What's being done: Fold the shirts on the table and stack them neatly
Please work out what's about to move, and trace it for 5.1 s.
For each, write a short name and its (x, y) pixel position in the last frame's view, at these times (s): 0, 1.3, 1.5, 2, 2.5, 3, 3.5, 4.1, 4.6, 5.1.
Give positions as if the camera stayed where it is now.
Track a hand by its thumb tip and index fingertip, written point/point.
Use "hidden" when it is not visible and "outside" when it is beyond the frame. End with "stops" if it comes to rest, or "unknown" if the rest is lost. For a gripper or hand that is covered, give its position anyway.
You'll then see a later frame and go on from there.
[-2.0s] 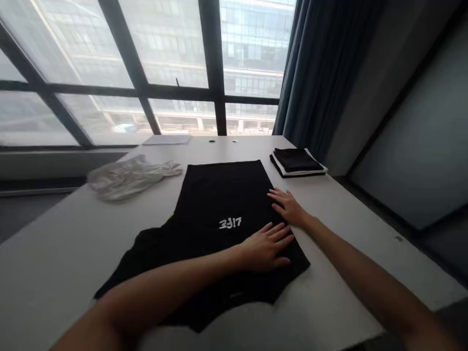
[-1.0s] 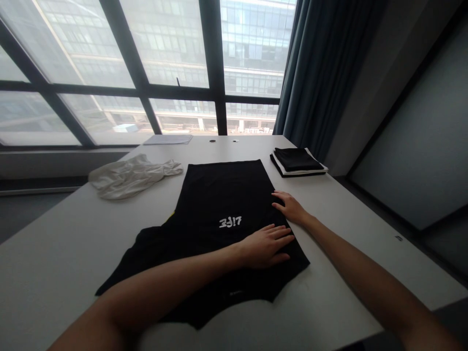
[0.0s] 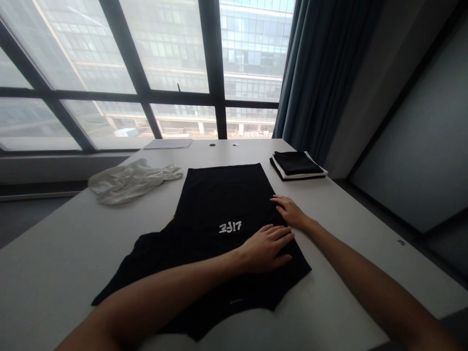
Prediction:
left hand: (291, 258)/(297, 236) (291, 260)/(296, 243) (290, 260)/(295, 245) (281, 237)/(281, 223) (284, 242)/(280, 222) (283, 243)/(278, 223) (281, 241)/(275, 221) (292, 257)/(294, 237) (290, 258)/(295, 241) (289, 258)/(295, 241)
right hand: (277, 206)/(270, 200) (279, 200)/(273, 190) (273, 208)/(268, 199) (275, 206)/(271, 198) (275, 204)/(271, 198) (272, 207)/(271, 197) (273, 207)/(271, 198) (273, 208)/(270, 199) (274, 200)/(266, 206) (281, 197)/(272, 204)

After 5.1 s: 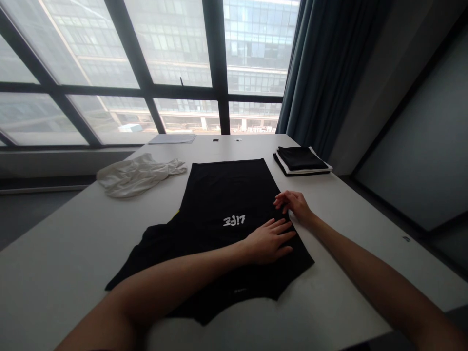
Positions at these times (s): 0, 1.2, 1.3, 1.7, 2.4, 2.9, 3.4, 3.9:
left hand: (292, 251)/(298, 235) (296, 264)/(307, 251) (296, 264)/(307, 251) (296, 263)/(307, 250) (296, 268)/(309, 257) (297, 268)/(308, 256) (296, 267)/(308, 255) (297, 267)/(311, 253)
right hand: (284, 191)/(276, 199) (283, 192)/(278, 202) (289, 189)/(282, 200) (279, 194)/(278, 205) (282, 200)/(282, 207) (279, 211)/(280, 219) (286, 191)/(281, 197) (290, 190)/(285, 195)

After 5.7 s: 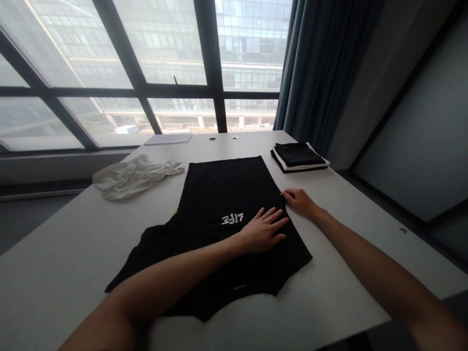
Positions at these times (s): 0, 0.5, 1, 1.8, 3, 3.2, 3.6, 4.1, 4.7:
black T-shirt with white LIFE lettering: (231, 216) (232, 218) (223, 224) (215, 227) (231, 223) stops
left hand: (285, 238)/(289, 221) (255, 207)/(259, 195) (147, 225)/(146, 226) (154, 229)/(157, 226) (190, 216)/(190, 214) (189, 214)/(190, 213) (173, 210)/(183, 207) (190, 268)/(199, 238) (188, 288)/(202, 248)
right hand: (282, 193)/(280, 198) (278, 195)/(276, 199) (221, 225)/(221, 230) (131, 294)/(113, 294) (213, 241)/(209, 215) (214, 245)/(205, 223) (208, 250)/(202, 246) (213, 239)/(210, 241) (215, 232)/(211, 230)

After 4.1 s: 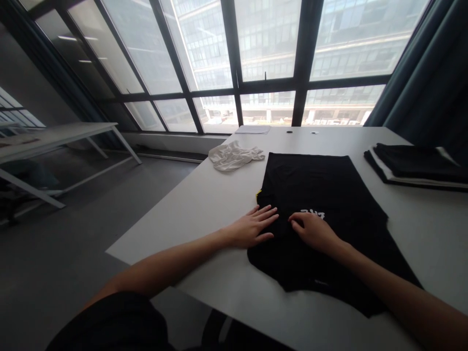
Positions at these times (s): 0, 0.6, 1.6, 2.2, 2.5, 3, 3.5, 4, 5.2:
left hand: (273, 238)/(281, 217) (272, 251)/(286, 226) (252, 253)/(254, 247) (252, 218)/(259, 219) (271, 246)/(279, 223) (275, 211)/(277, 197) (270, 196)/(273, 184) (279, 215)/(278, 198) (277, 208)/(276, 196)
right hand: (293, 222)/(288, 223) (297, 217)/(291, 214) (357, 221)/(350, 210) (356, 223)/(350, 212) (355, 224)/(350, 212) (354, 223)/(349, 211) (381, 210)/(372, 197) (354, 219)/(351, 204) (360, 218)/(367, 205)

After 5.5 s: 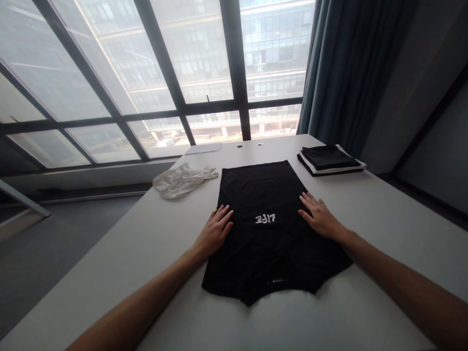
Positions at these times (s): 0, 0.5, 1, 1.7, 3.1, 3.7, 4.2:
left hand: (232, 223)/(234, 211) (233, 223)/(234, 211) (235, 226)/(237, 210) (234, 228)/(234, 214) (240, 240)/(246, 219) (247, 255)/(258, 237) (247, 255)/(257, 234)
right hand: (300, 210)/(298, 196) (301, 211)/(300, 198) (299, 211)/(296, 196) (296, 218)/(293, 203) (293, 222)/(288, 203) (289, 235)/(278, 216) (289, 237)/(277, 219)

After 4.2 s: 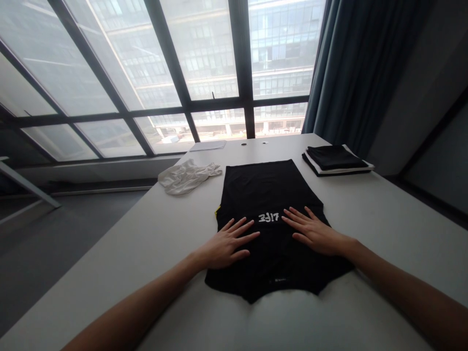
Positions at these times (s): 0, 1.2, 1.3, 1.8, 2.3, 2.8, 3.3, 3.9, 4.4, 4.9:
black T-shirt with white LIFE lettering: (268, 216) (268, 216) (268, 216) (268, 216) (269, 216) (268, 216) (269, 217) (268, 209) (267, 206) (265, 197)
left hand: (249, 253)/(260, 233) (236, 224)/(236, 210) (235, 223)/(236, 209) (238, 308)/(260, 265) (242, 287)/(247, 285) (238, 259)/(238, 263) (237, 269)/(243, 267) (237, 220)/(234, 225) (240, 209)/(236, 213) (242, 189)/(233, 192)
right hand: (293, 237)/(281, 219) (305, 213)/(305, 200) (304, 213)/(301, 200) (310, 260)/(292, 243) (326, 279)/(320, 278) (333, 276)/(321, 276) (329, 255)/(321, 252) (313, 214)/(308, 212) (306, 201)/(302, 202) (289, 182)/(287, 184)

